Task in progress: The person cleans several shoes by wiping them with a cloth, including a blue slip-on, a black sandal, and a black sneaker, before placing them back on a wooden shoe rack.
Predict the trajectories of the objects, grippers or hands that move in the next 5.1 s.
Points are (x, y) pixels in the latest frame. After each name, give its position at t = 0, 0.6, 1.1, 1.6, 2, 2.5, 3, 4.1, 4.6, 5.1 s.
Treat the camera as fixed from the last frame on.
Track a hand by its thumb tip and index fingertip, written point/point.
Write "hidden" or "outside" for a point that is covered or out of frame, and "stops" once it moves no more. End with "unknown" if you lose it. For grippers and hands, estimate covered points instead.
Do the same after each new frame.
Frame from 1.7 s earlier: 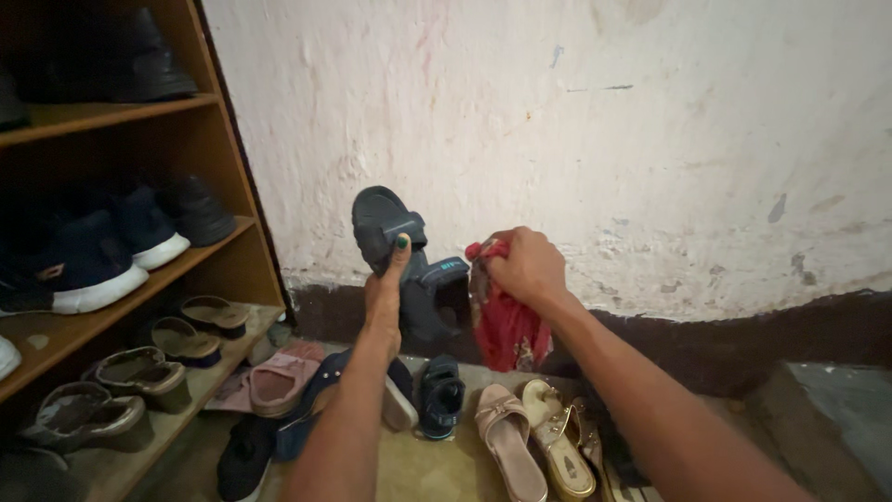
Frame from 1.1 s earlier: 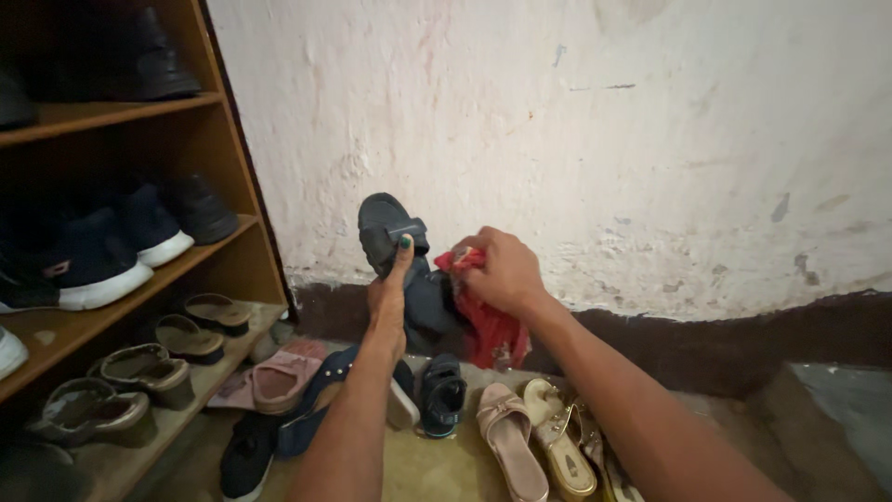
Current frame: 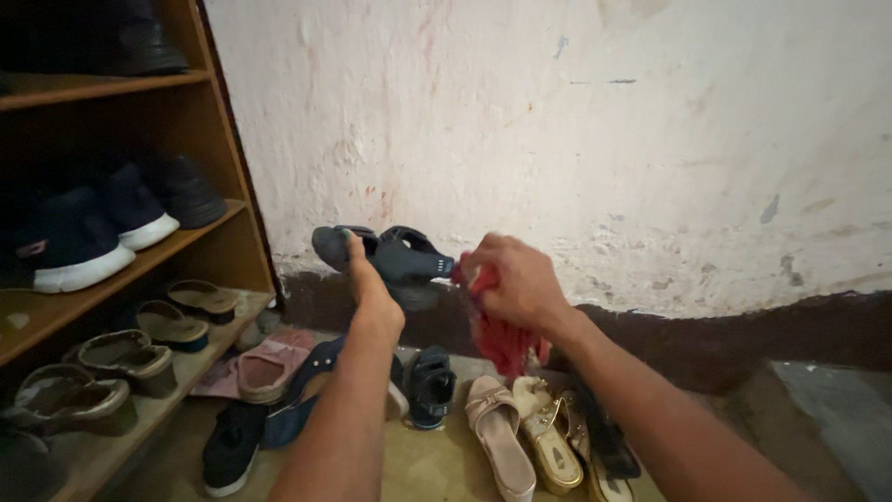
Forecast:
black strap sandal: (386, 262) (370, 261) (402, 251) (366, 258) (360, 246) (354, 247) (363, 243) (339, 240) (366, 230) (414, 257)
red patterned cloth: (502, 328) (447, 307) (468, 286) (455, 293) (448, 285) (416, 284) (440, 324) (426, 281) (469, 303) (477, 257)
left hand: (346, 234)/(370, 241) (323, 247)/(361, 246) (347, 229)/(401, 224) (320, 253)/(364, 238) (309, 248)/(346, 230) (312, 247)/(355, 228) (320, 231)/(353, 227) (291, 247)/(334, 259) (315, 226)/(360, 213) (366, 215)/(414, 223)
right hand: (486, 291)/(471, 278) (457, 279)/(433, 254) (460, 233)/(454, 226) (446, 242)/(436, 237) (451, 265)/(436, 235) (424, 309)/(392, 273) (430, 283)/(408, 273) (430, 265)/(420, 243) (488, 259)/(474, 248) (491, 221)/(475, 199)

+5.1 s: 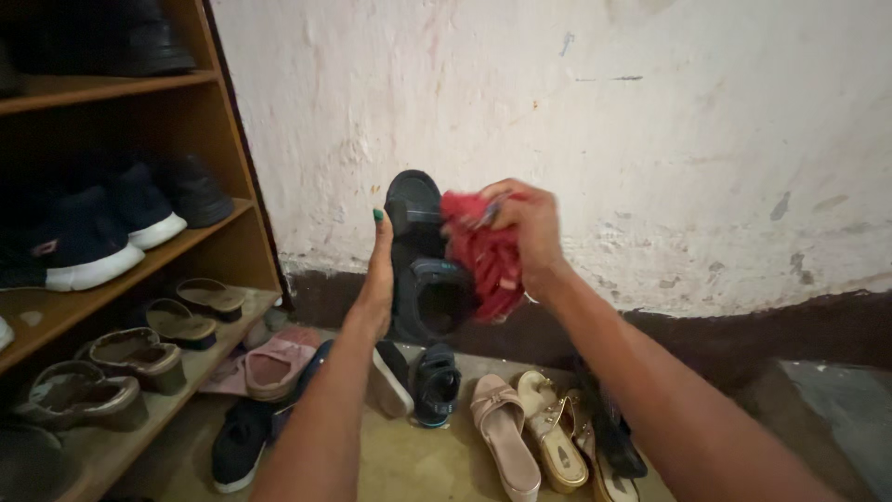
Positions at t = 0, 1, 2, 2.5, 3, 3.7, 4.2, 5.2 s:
black strap sandal: (422, 258) (421, 306) (415, 255) (419, 237) (410, 244) (422, 257) (414, 251) (425, 256)
red patterned cloth: (485, 258) (446, 291) (435, 259) (441, 246) (430, 258) (449, 257) (426, 263) (501, 259)
left hand: (374, 216)/(422, 224) (382, 265)/(427, 275) (380, 235)/(419, 245) (383, 227)/(428, 245) (376, 237)/(419, 243) (380, 229)/(417, 254) (372, 235)/(421, 249) (367, 229)/(406, 242)
right hand: (500, 222)/(484, 200) (430, 293)/(419, 284) (409, 265)/(440, 249) (443, 248)/(453, 238) (415, 258)/(431, 250) (447, 262)/(446, 246) (424, 260)/(432, 254) (496, 220)/(497, 214)

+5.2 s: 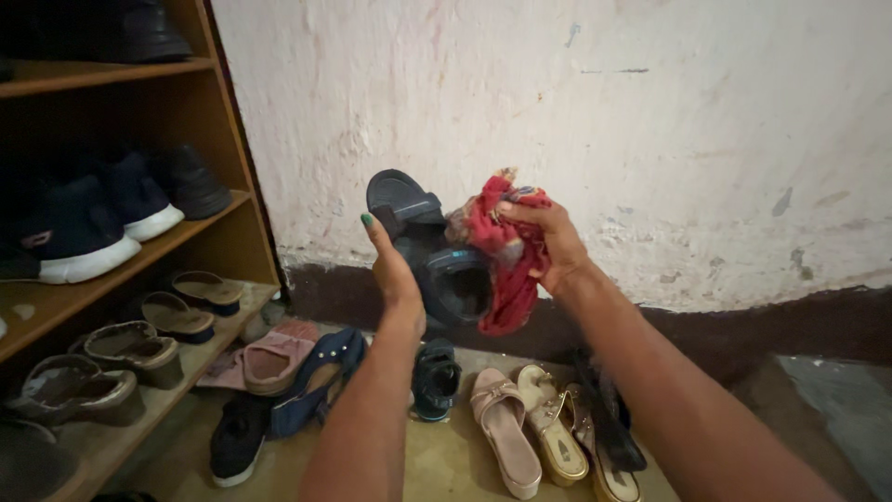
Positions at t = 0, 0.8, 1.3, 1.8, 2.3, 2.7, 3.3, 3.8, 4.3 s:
black strap sandal: (426, 248) (424, 266) (451, 264) (445, 263) (468, 267) (461, 287) (453, 272) (418, 247) (414, 244)
red patterned cloth: (505, 251) (497, 305) (493, 225) (494, 263) (492, 197) (534, 201) (485, 235) (495, 289) (481, 266)
left hand: (367, 220)/(406, 234) (366, 231)/(401, 248) (403, 217)/(456, 231) (395, 223)/(422, 243) (435, 218)/(449, 267) (439, 227)/(439, 261) (413, 229)/(432, 275) (361, 214)/(414, 227) (353, 213)/(412, 211)
right hand: (499, 212)/(500, 206) (477, 260)/(467, 263) (484, 200)/(478, 173) (481, 235)/(471, 230) (494, 195)/(483, 169) (472, 225)/(444, 206) (489, 203)/(462, 186) (480, 250)/(456, 243) (466, 225)/(437, 205)

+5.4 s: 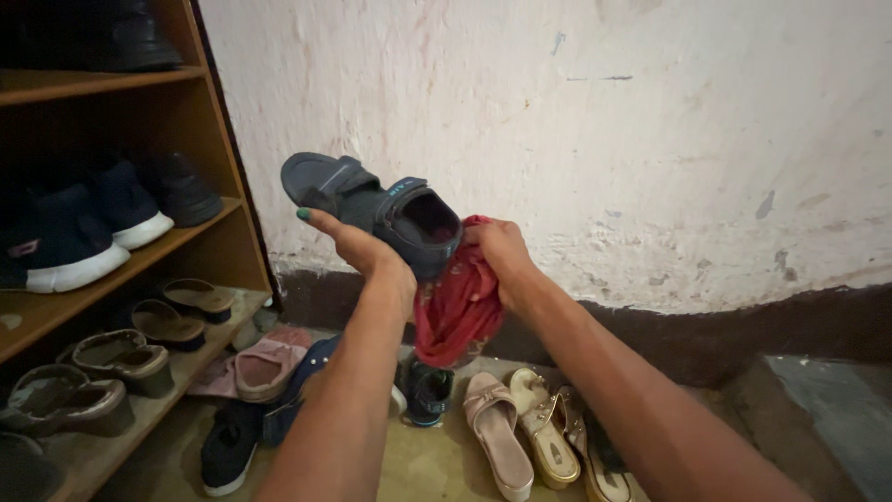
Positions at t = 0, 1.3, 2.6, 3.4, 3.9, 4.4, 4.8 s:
black strap sandal: (374, 213) (365, 214) (393, 215) (360, 194) (345, 150) (330, 114) (301, 73)
red patterned cloth: (459, 300) (517, 306) (484, 271) (429, 328) (424, 298) (419, 180) (390, 152)
left hand: (304, 218)/(345, 213) (302, 212)/(339, 197) (332, 189)/(382, 191) (335, 181)/(350, 192) (347, 155)/(352, 182) (361, 146)/(367, 147) (301, 102)/(330, 100)
right hand: (465, 235)/(454, 235) (476, 250)/(468, 246) (494, 211)/(486, 203) (393, 263)/(398, 218) (390, 209)/(398, 175) (386, 177)/(391, 136) (349, 138)/(351, 104)

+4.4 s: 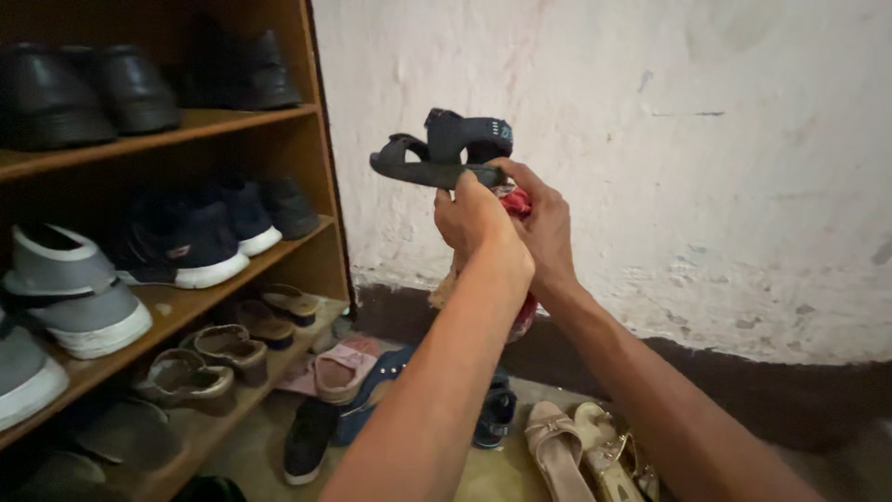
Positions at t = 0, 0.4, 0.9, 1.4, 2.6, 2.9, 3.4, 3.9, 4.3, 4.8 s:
black strap sandal: (443, 151) (428, 120) (402, 112) (395, 126) outside outside outside outside outside outside
red patterned cloth: (513, 209) (494, 186) (453, 195) (460, 195) (356, 65) outside outside outside (261, 38) (267, 48)
left hand: (468, 178)/(468, 178) (428, 143)/(445, 140) (405, 159)/(410, 145) (410, 170)/(415, 164) (303, 1)/(308, 3) outside outside outside outside outside
right hand: (485, 205)/(492, 171) (463, 173)/(465, 145) (425, 181)/(435, 153) (436, 196)/(435, 167) (324, 4)/outside outside outside outside outside outside

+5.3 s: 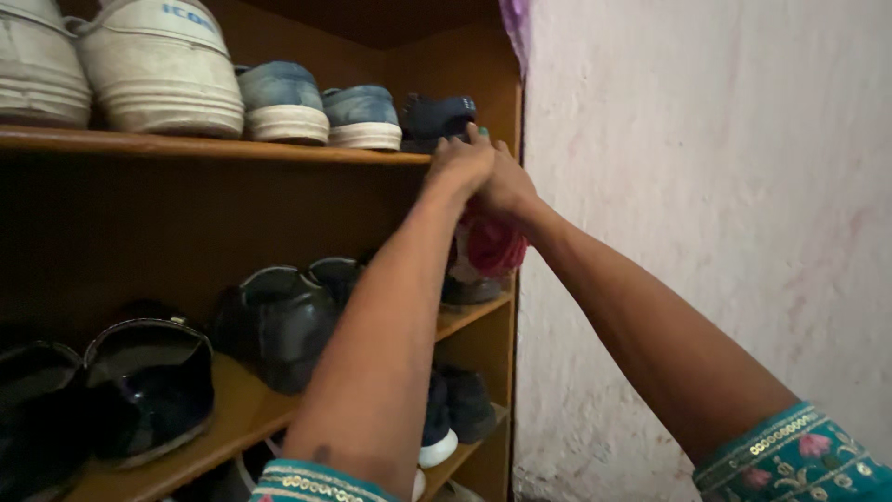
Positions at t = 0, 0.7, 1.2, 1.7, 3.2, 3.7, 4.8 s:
red patterned cloth: (491, 244) (541, 264) (681, 349) outside outside outside outside
left hand: (479, 125)/(458, 143) (466, 163)/(459, 150) (566, 245)/(542, 256) (678, 471)/(644, 469) outside outside outside
right hand: (456, 187)/(457, 143) (489, 195)/(487, 167) (587, 273)/(583, 253) (707, 500)/(701, 478) outside outside outside

